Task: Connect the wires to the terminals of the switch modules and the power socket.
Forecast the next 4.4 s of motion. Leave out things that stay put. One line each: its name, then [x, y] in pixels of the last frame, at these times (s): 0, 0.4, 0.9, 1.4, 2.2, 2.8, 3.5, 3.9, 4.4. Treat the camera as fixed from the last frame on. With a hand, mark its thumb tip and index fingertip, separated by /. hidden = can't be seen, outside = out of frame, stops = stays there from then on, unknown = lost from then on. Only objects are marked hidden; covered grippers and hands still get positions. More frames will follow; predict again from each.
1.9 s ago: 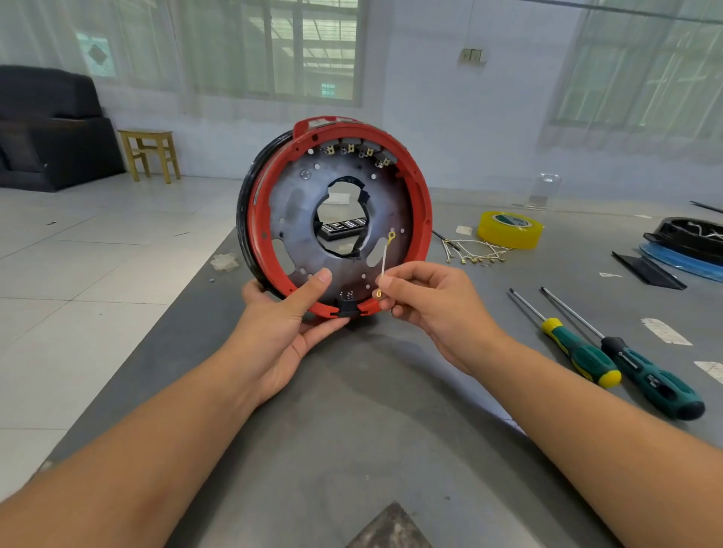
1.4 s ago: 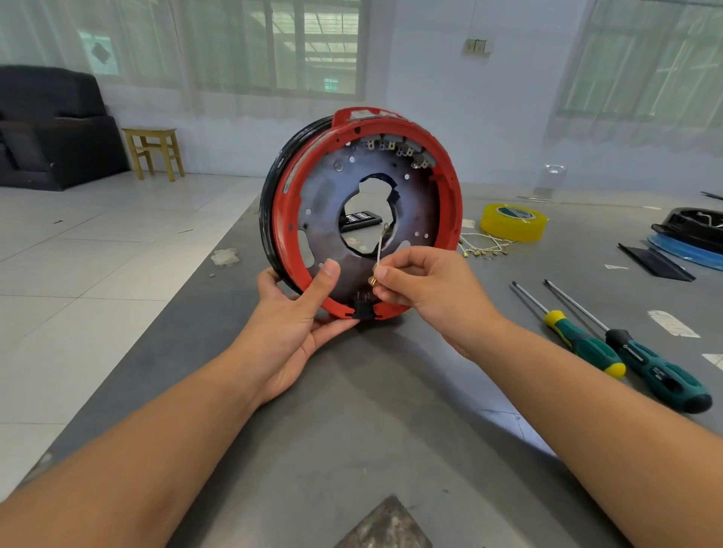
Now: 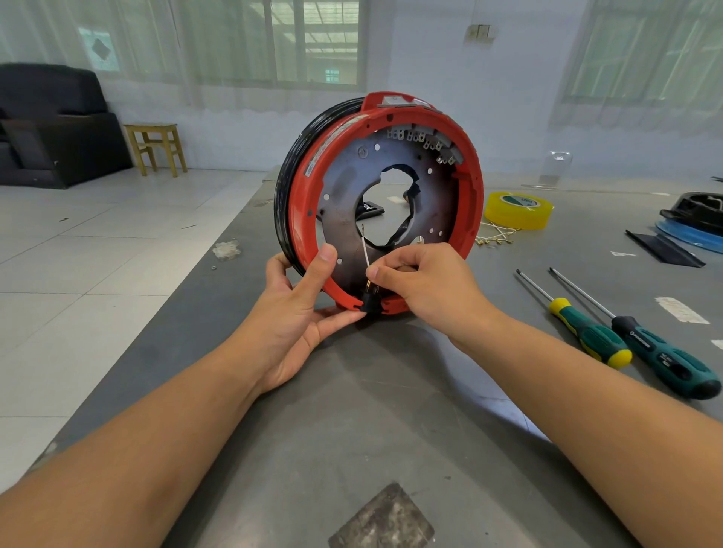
red and black round appliance housing: [380, 206] [380, 206] [377, 205] [331, 195] [326, 192] [312, 191] [314, 192] [314, 192] [298, 192]
short white wire with brass terminals: [366, 254] [365, 255] [362, 260] [330, 247] [319, 251] [307, 246] [311, 244] [311, 243] [300, 244]
short white wire with ring terminal: hidden hidden hidden hidden hidden [418, 230] [415, 226] [413, 239] [383, 291]
left hand: [332, 251]/[319, 254] [337, 251]/[320, 252] [332, 253]/[317, 253] [302, 239]/[294, 254] [324, 274]/[317, 258] [306, 272]/[292, 253] [309, 269]/[293, 246] [311, 268]/[293, 247] [302, 268]/[276, 247]
right hand: [369, 265]/[370, 271] [369, 267]/[369, 273] [368, 272]/[369, 281] [418, 239]/[443, 245] [398, 248]/[399, 240] [422, 265]/[420, 276] [416, 229]/[431, 239] [436, 242]/[434, 238] [415, 283]/[418, 286]

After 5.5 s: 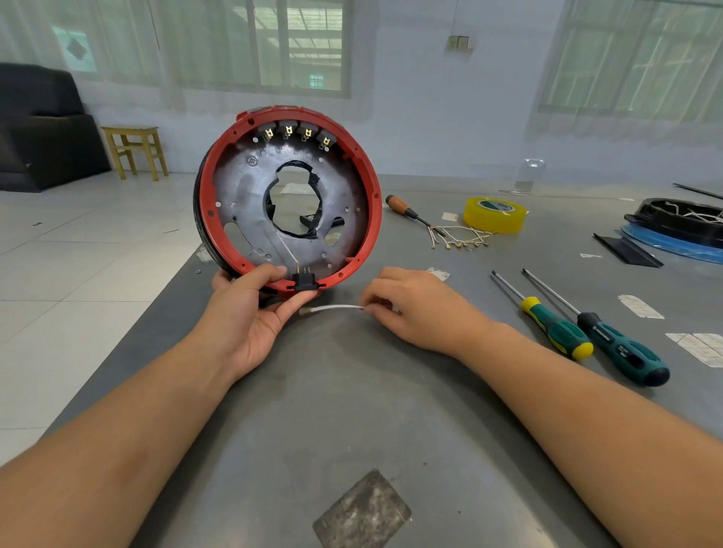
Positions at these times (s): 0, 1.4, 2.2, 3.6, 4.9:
red and black round appliance housing: [288, 200] [349, 210] [352, 210] [353, 211] [342, 210]
short white wire with brass terminals: [288, 250] [337, 267] [338, 266] [338, 267] [330, 262]
short white wire with ring terminal: [337, 306] [350, 239] [345, 239] [338, 249] [348, 241]
left hand: [288, 273]/[266, 253] [331, 293]/[293, 255] [333, 295]/[293, 253] [333, 294]/[291, 251] [326, 284]/[293, 259]
right hand: [369, 303]/[364, 303] [359, 273]/[358, 271] [358, 276]/[358, 274] [355, 282]/[351, 280] [385, 256]/[395, 232]

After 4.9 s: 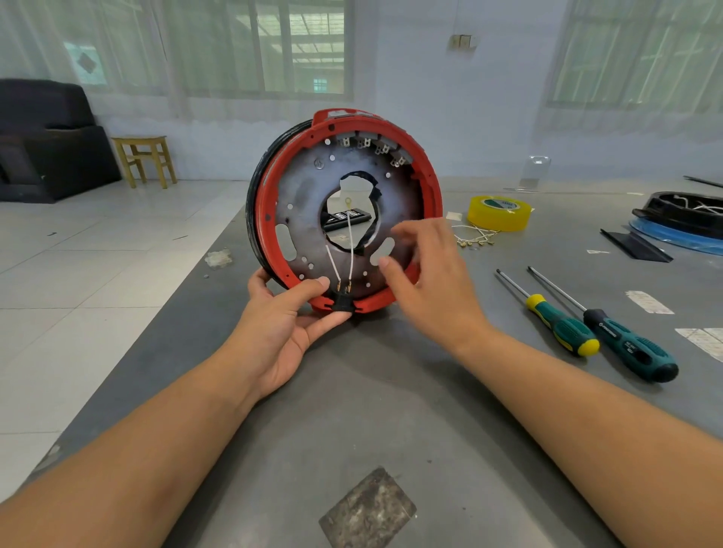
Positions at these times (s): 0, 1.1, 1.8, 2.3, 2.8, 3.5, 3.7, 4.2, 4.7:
red and black round appliance housing: [345, 212] [325, 274] [325, 285] stops
short white wire with brass terminals: [333, 264] [310, 276] [308, 282] stops
short white wire with ring terminal: [351, 243] [325, 265] [325, 276] stops
long white wire harness with several brass terminals: [472, 235] [472, 235] [472, 235] [472, 235] [472, 235] [472, 235] [472, 235] [465, 234] [475, 220]
green and yellow screwdriver: [554, 316] [554, 316] [554, 316] [542, 303] [585, 296] [607, 304] stops
large green and black screwdriver: [610, 331] [610, 331] [610, 331] [566, 279] [592, 278] [657, 322] stops
left hand: [330, 286]/[297, 262] [281, 274]/[246, 250] [279, 273]/[254, 265] [489, 355]/[475, 323] [491, 323]/[474, 307] [484, 320]/[461, 307] [484, 316]/[464, 306] [482, 291]/[467, 284] [477, 278]/[459, 254]
right hand: [388, 257]/[397, 233] [398, 255]/[394, 288] [399, 272]/[402, 277] [538, 301]/[564, 307] [586, 305]/[592, 302] [496, 287]/[497, 278] [497, 262]/[502, 254] [491, 228]/[495, 235] [501, 228]/[504, 224]

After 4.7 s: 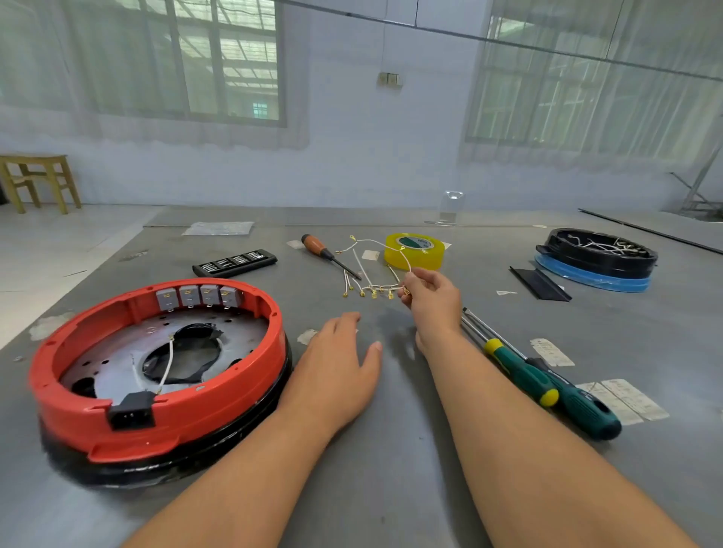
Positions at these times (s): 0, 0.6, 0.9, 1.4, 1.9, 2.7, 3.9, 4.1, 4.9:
long white wire harness with several brass terminals: [382, 266] [362, 394] [348, 434] [345, 425] [355, 422] [371, 412] [362, 372] [386, 314] [324, 305]
left hand: [376, 340]/[358, 310] [323, 383]/[342, 374] [308, 400]/[331, 387] [297, 380]/[318, 384] [293, 381]/[313, 384] [320, 415]/[325, 399] [292, 390]/[286, 364] [296, 390]/[282, 343] [187, 296]/[182, 249]
right hand: [407, 275]/[410, 271] [392, 340]/[386, 327] [345, 365]/[327, 393] [352, 349]/[330, 369] [387, 329]/[376, 338] [399, 326]/[391, 328] [412, 312]/[396, 311] [439, 285]/[419, 290] [214, 291]/[215, 298]

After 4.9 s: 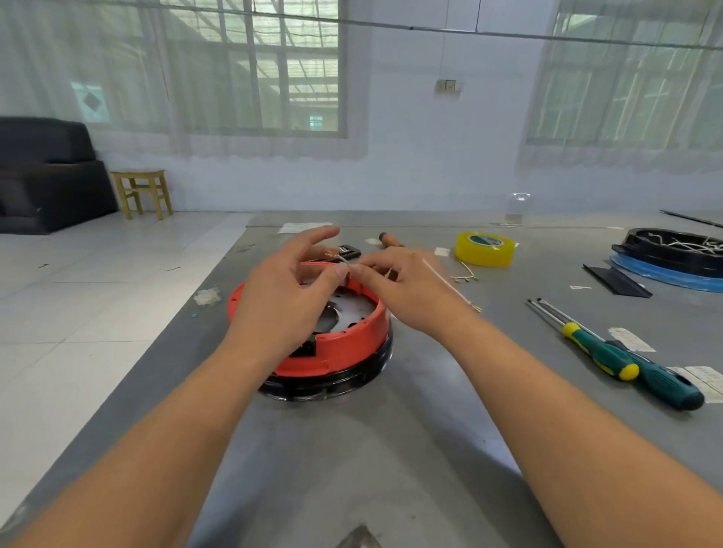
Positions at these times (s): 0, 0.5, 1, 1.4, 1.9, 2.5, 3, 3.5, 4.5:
red and black round appliance housing: [313, 328] [313, 328] [313, 328] [313, 328] [314, 329] [337, 337] [364, 364] stops
short white wire with brass terminals: [295, 326] [295, 326] [295, 326] [295, 326] [294, 326] [305, 331] [319, 339] stops
short white wire with ring terminal: [311, 319] [311, 319] [311, 319] [311, 319] [311, 317] [326, 328] [341, 344] stops
long white wire harness with several brass terminals: [435, 277] [416, 266] [371, 268] [338, 269] [348, 281] [377, 239] [353, 262] [347, 281] [335, 288]
left hand: [342, 264]/[342, 230] [325, 277]/[330, 264] [309, 282]/[311, 288] [319, 289]/[319, 300] [260, 312]/[245, 291] [271, 320]/[277, 289] [297, 308]/[304, 289] [296, 278]/[304, 282] [312, 296]/[316, 300]
right hand: [353, 263]/[349, 270] [338, 285]/[336, 296] [322, 300]/[366, 304] [337, 297]/[333, 297] [347, 274]/[340, 272] [376, 220]/[369, 214] [347, 252]/[339, 247] [340, 269]/[330, 267] [340, 290]/[335, 289]

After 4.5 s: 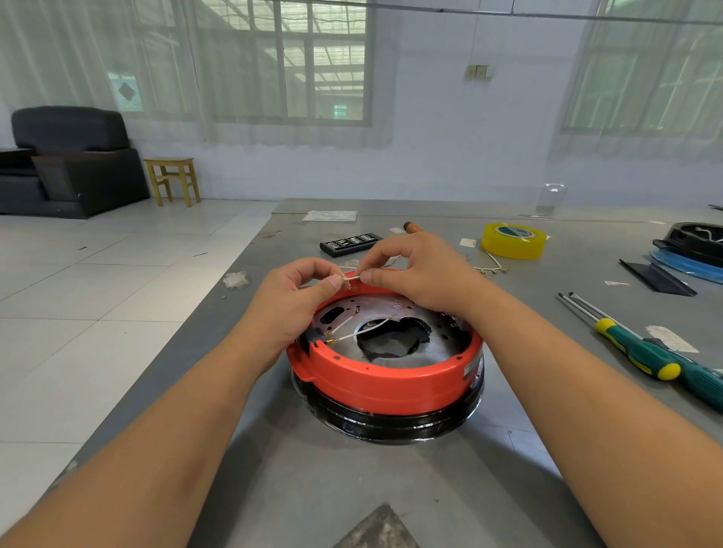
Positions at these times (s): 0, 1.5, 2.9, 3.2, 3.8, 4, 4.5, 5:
red and black round appliance housing: [386, 354] [387, 354] [387, 355] [389, 354] [380, 345] [378, 339] [376, 286] [385, 277]
short white wire with brass terminals: [341, 325] [338, 326] hidden hidden [335, 312] [332, 306] [362, 236] [374, 224]
short white wire with ring terminal: [361, 331] [359, 332] hidden [359, 334] [349, 321] [346, 315] [362, 251] [377, 244]
long white wire harness with several brass terminals: [361, 273] [341, 275] [329, 286] [330, 285] [360, 284] [362, 278] [410, 227] [441, 226]
left hand: [338, 280]/[342, 285] [314, 295]/[327, 282] [310, 341]/[321, 289] [314, 338]/[323, 292] [310, 310]/[307, 272] [293, 286]/[287, 292] [338, 282]/[307, 289] [361, 284]/[320, 270]
right hand: [366, 275]/[361, 274] [347, 310]/[346, 310] [337, 331]/[336, 330] [341, 323]/[340, 321] [419, 270]/[412, 279] [421, 285]/[406, 289] [448, 282]/[439, 276] [457, 279]/[463, 282]

